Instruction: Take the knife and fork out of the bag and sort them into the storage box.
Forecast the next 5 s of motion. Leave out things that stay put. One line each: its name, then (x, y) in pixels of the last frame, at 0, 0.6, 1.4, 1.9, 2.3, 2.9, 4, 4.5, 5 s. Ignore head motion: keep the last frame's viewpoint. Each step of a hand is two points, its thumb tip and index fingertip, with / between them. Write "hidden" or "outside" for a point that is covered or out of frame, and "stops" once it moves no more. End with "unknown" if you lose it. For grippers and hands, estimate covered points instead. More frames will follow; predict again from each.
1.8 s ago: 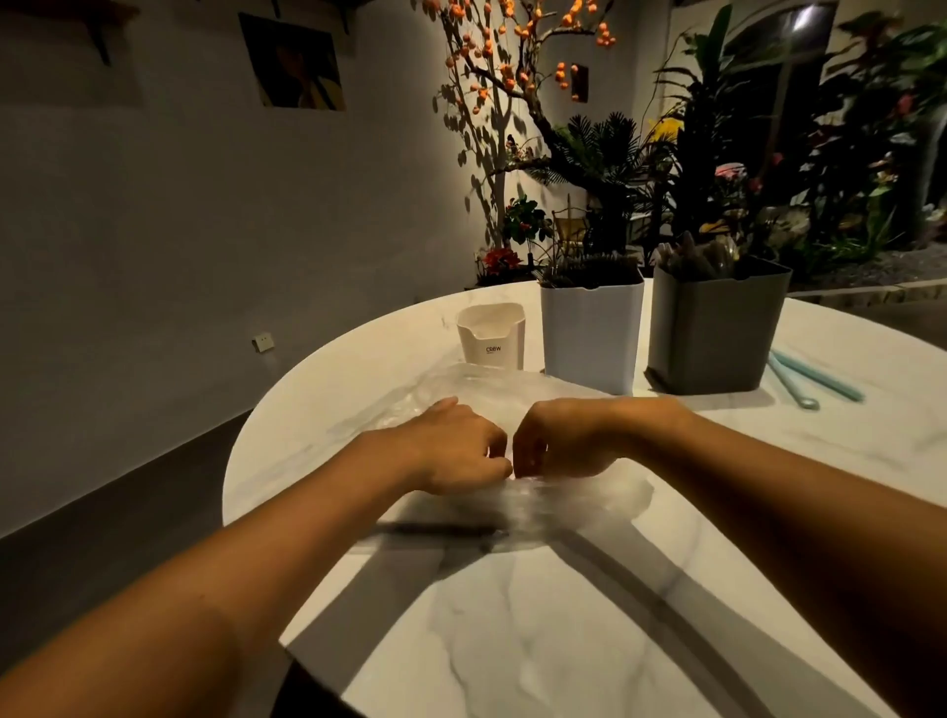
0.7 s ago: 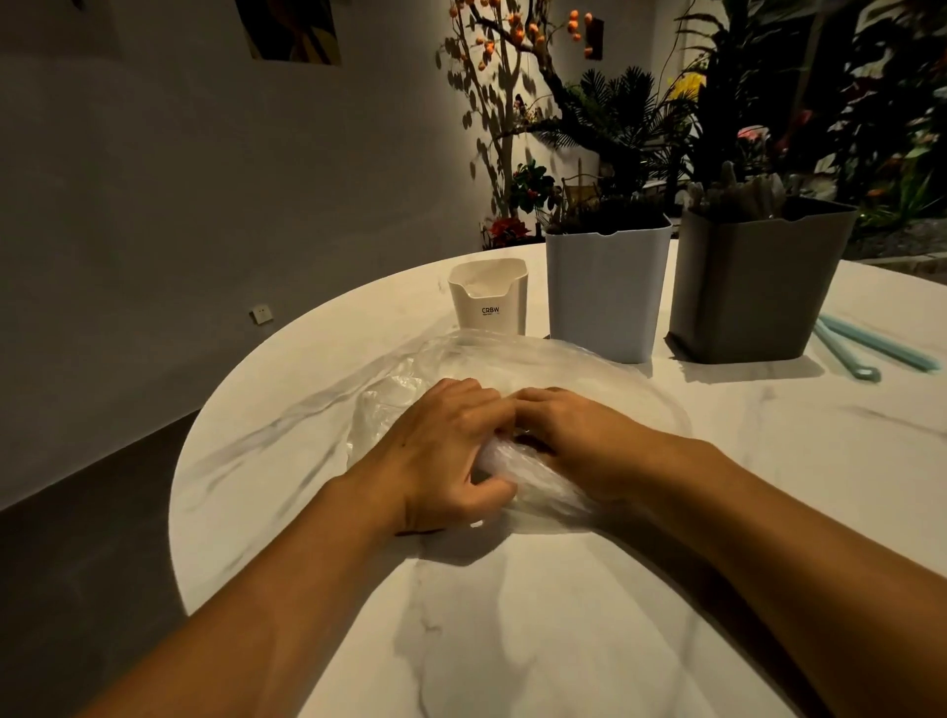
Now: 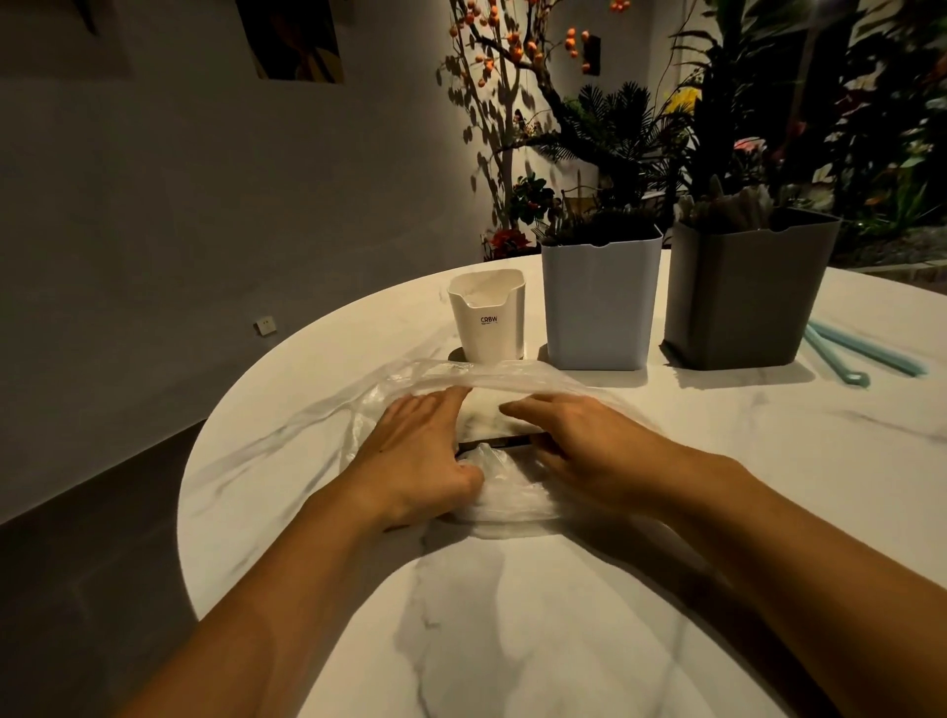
translucent plastic bag: (503, 447) (518, 443) (500, 454) (529, 462) stops
dark fork: (511, 441) (498, 439) (532, 399) (531, 367) (528, 365) (527, 296) (600, 178) (603, 83) (596, 222)
clear plastic spoon: hidden hidden hidden (505, 353) (525, 311) (553, 288) (567, 180) (546, 160) (524, 197)
left hand: (480, 467)/(478, 384) (515, 468)/(489, 367) (456, 427)/(464, 413) (530, 338)/(546, 348) (513, 312)/(557, 326) (547, 259)/(563, 282) (550, 148)/(584, 162) (536, 136)/(571, 148) (521, 217)/(537, 193)
right hand: (509, 445)/(491, 401) (496, 459)/(491, 418) (538, 415)/(525, 437) (528, 333)/(505, 378) (521, 337)/(491, 344) (584, 215)/(568, 207) (603, 134)/(587, 115) (616, 34)/outside (588, 230)/(572, 224)

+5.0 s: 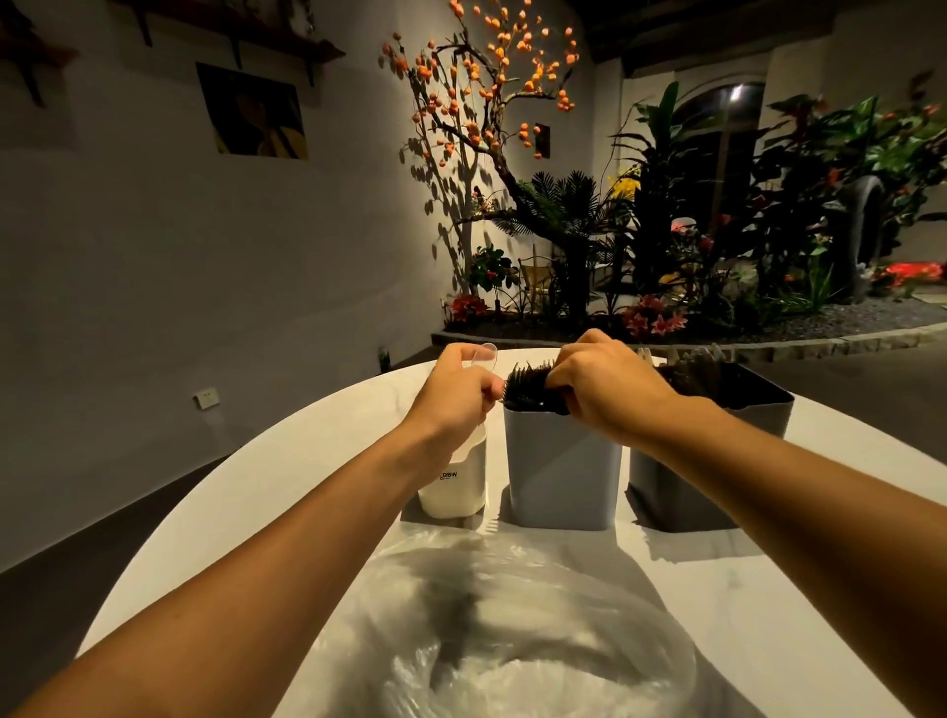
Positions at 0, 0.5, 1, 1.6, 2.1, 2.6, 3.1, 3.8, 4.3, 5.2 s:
translucent plastic bag: (500, 637) (500, 637) (500, 637) (500, 637) (500, 637) (460, 637) (469, 620) (495, 635) (492, 630) (494, 641)
clear plastic spoon: (485, 360) (455, 377) (419, 421) hidden hidden hidden hidden hidden hidden hidden
left hand: (482, 380)/(499, 355) (461, 384)/(477, 369) (378, 416)/(411, 402) (378, 433)/(407, 415) (452, 589)/(464, 603) outside/(421, 651) (338, 643)/(372, 605) (428, 622)/(445, 551) (449, 649)/(430, 665) outside/(460, 684)
right hand: (551, 391)/(534, 379) (455, 363)/(449, 351) (429, 407)/(425, 404) (449, 420)/(434, 419) (460, 544)/(473, 567) (477, 692)/(426, 647) (469, 703)/(453, 575) (450, 678)/(427, 625) (446, 675)/(424, 642) (474, 715)/(454, 672)

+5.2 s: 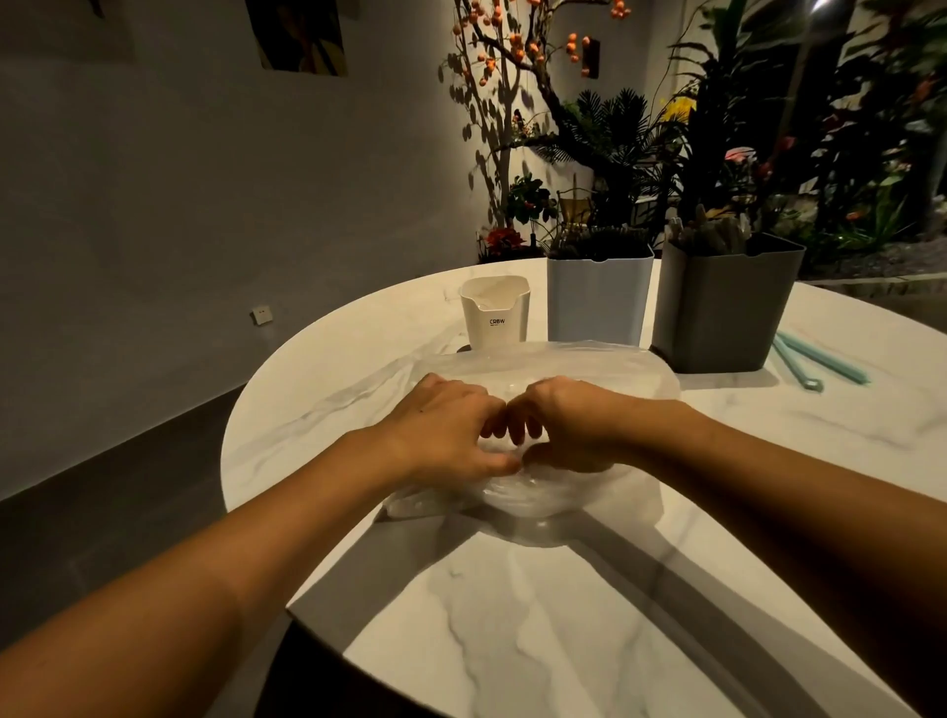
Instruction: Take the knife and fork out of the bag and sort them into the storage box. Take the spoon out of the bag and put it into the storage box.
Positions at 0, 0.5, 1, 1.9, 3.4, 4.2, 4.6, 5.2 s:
translucent plastic bag: (530, 444) (520, 435) (507, 442) (514, 445) (518, 446) (538, 424) (555, 419) (555, 436)
clear plastic spoon: hidden hidden hidden hidden (519, 414) (532, 390) (563, 361) (555, 369)
left hand: (527, 456)/(507, 437) (499, 444)/(485, 448) (488, 432)/(477, 436) (485, 457)/(483, 418) (507, 438)/(512, 398) (521, 375)/(530, 341) (561, 356)/(557, 339) (547, 365)/(554, 374)
right hand: (518, 456)/(502, 436) (552, 418)/(522, 394) (507, 420)/(489, 393) (521, 435)/(508, 413) (519, 427)/(501, 394) (544, 389)/(536, 381) (538, 376)/(528, 351) (570, 347)/(550, 374)

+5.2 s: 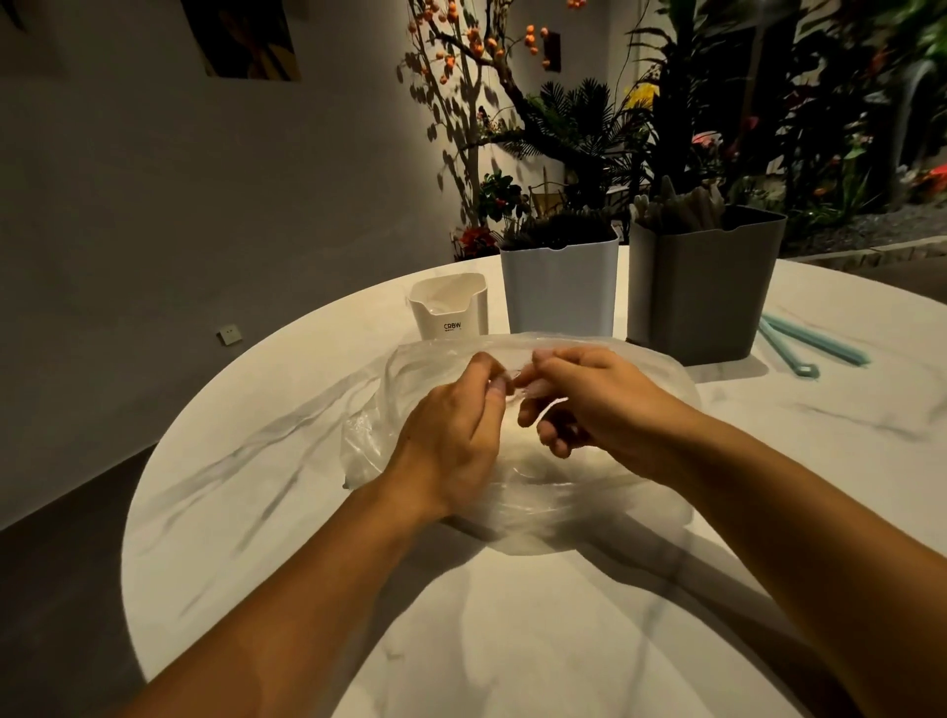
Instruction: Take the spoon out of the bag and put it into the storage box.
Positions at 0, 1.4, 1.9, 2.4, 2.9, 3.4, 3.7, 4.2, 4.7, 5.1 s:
translucent plastic bag: (521, 447) (521, 447) (521, 447) (521, 447) (521, 447) (521, 447) (521, 447) (496, 434) (507, 444) (490, 427)
clear plastic spoon: (513, 379) (465, 351) (446, 255) (437, 272) (440, 301) hidden hidden hidden hidden hidden
left hand: (503, 375)/(513, 384) (474, 299)/(483, 295) (440, 224)/(440, 218) (440, 242)/(438, 235) (434, 293)/(443, 289) (421, 238)/(424, 256) (493, 356)/(495, 375) (480, 424)/(444, 428) (457, 430)/(495, 337) (464, 382)/(475, 339)
right hand: (528, 352)/(508, 385) (466, 293)/(464, 280) (432, 202)/(430, 192) (428, 228)/(430, 221) (447, 284)/(432, 284) (426, 243)/(458, 276) (507, 343)/(517, 374) (571, 476)/(507, 351) (513, 446)/(502, 422) (460, 450)/(441, 414)

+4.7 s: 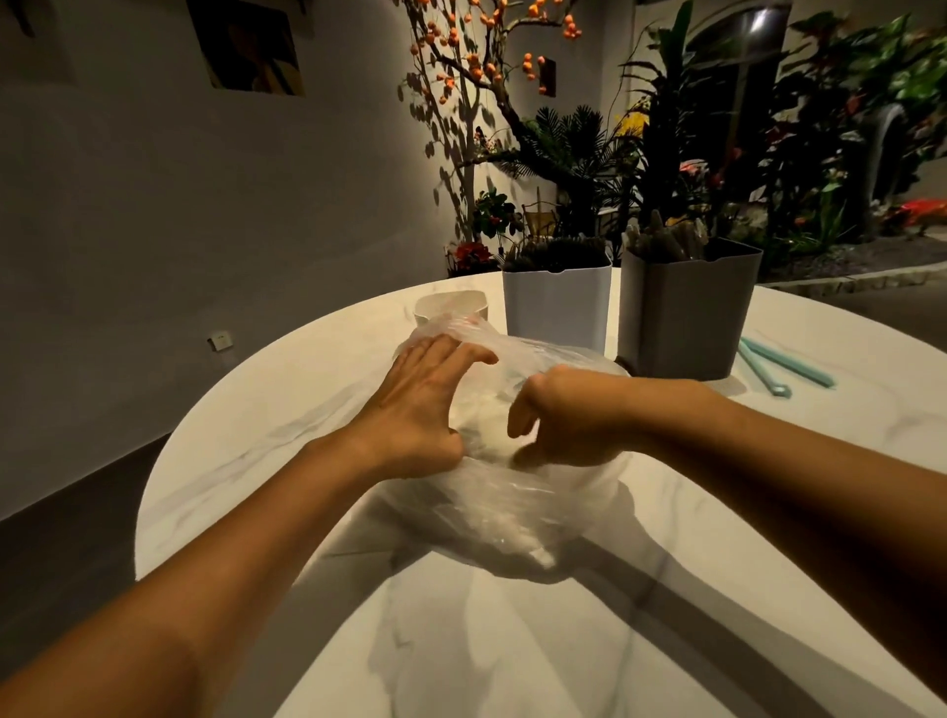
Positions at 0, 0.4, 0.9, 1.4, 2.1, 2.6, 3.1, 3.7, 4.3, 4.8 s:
translucent plastic bag: (506, 452) (490, 437) (497, 437) (488, 443) (483, 466) (518, 494) stops
clear plastic spoon: hidden hidden hidden hidden (471, 435) (517, 426) (523, 417) (517, 405) (534, 386) (537, 383)
left hand: (459, 438)/(498, 352) (466, 393)/(478, 353) (459, 409)/(476, 336) (465, 419)/(469, 335) (496, 452)/(469, 404) (526, 448)/(523, 412) (511, 422)/(520, 444) (499, 396)/(500, 435) (497, 393)/(515, 427) (511, 391)/(533, 426)
right hand: (512, 453)/(501, 431) (461, 458)/(443, 423) (463, 437)/(454, 420) (445, 450)/(437, 402) (491, 434)/(472, 419) (525, 422)/(520, 406) (523, 424)/(513, 401) (530, 396)/(518, 377) (530, 394)/(527, 362) (524, 390)/(524, 363)

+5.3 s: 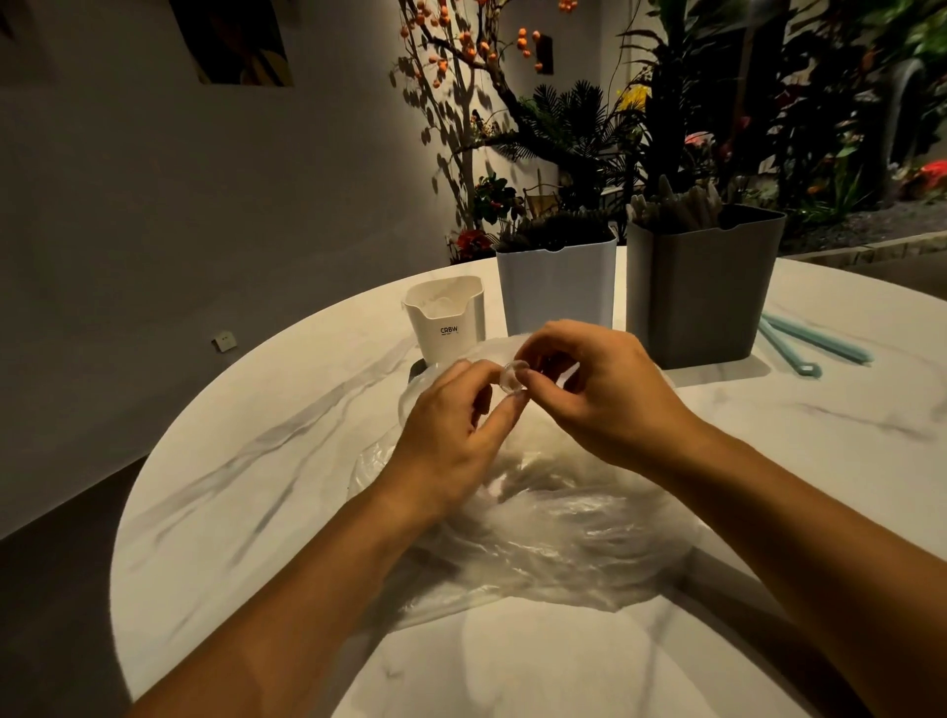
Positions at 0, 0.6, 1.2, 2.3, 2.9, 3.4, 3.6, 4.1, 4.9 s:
translucent plastic bag: (525, 500) (525, 500) (525, 500) (525, 500) (525, 500) (513, 513) (509, 513) (511, 510) (526, 487)
clear plastic spoon: (513, 380) (515, 382) (456, 247) (427, 300) hidden hidden hidden hidden hidden
left hand: (522, 388)/(519, 385) (517, 366)/(520, 365) (461, 212)/(458, 218) (432, 301)/(430, 286) (420, 281)/(431, 270) (490, 409)/(490, 389) (490, 423)/(481, 391) (484, 420)/(477, 386) (459, 406)/(444, 370)
right hand: (513, 372)/(511, 362) (509, 354)/(501, 334) (450, 212)/(451, 184) (428, 292)/(415, 285) (439, 281)/(437, 293) (483, 421)/(473, 390) (487, 447)/(479, 402) (484, 447)/(480, 395) (497, 455)/(467, 408)

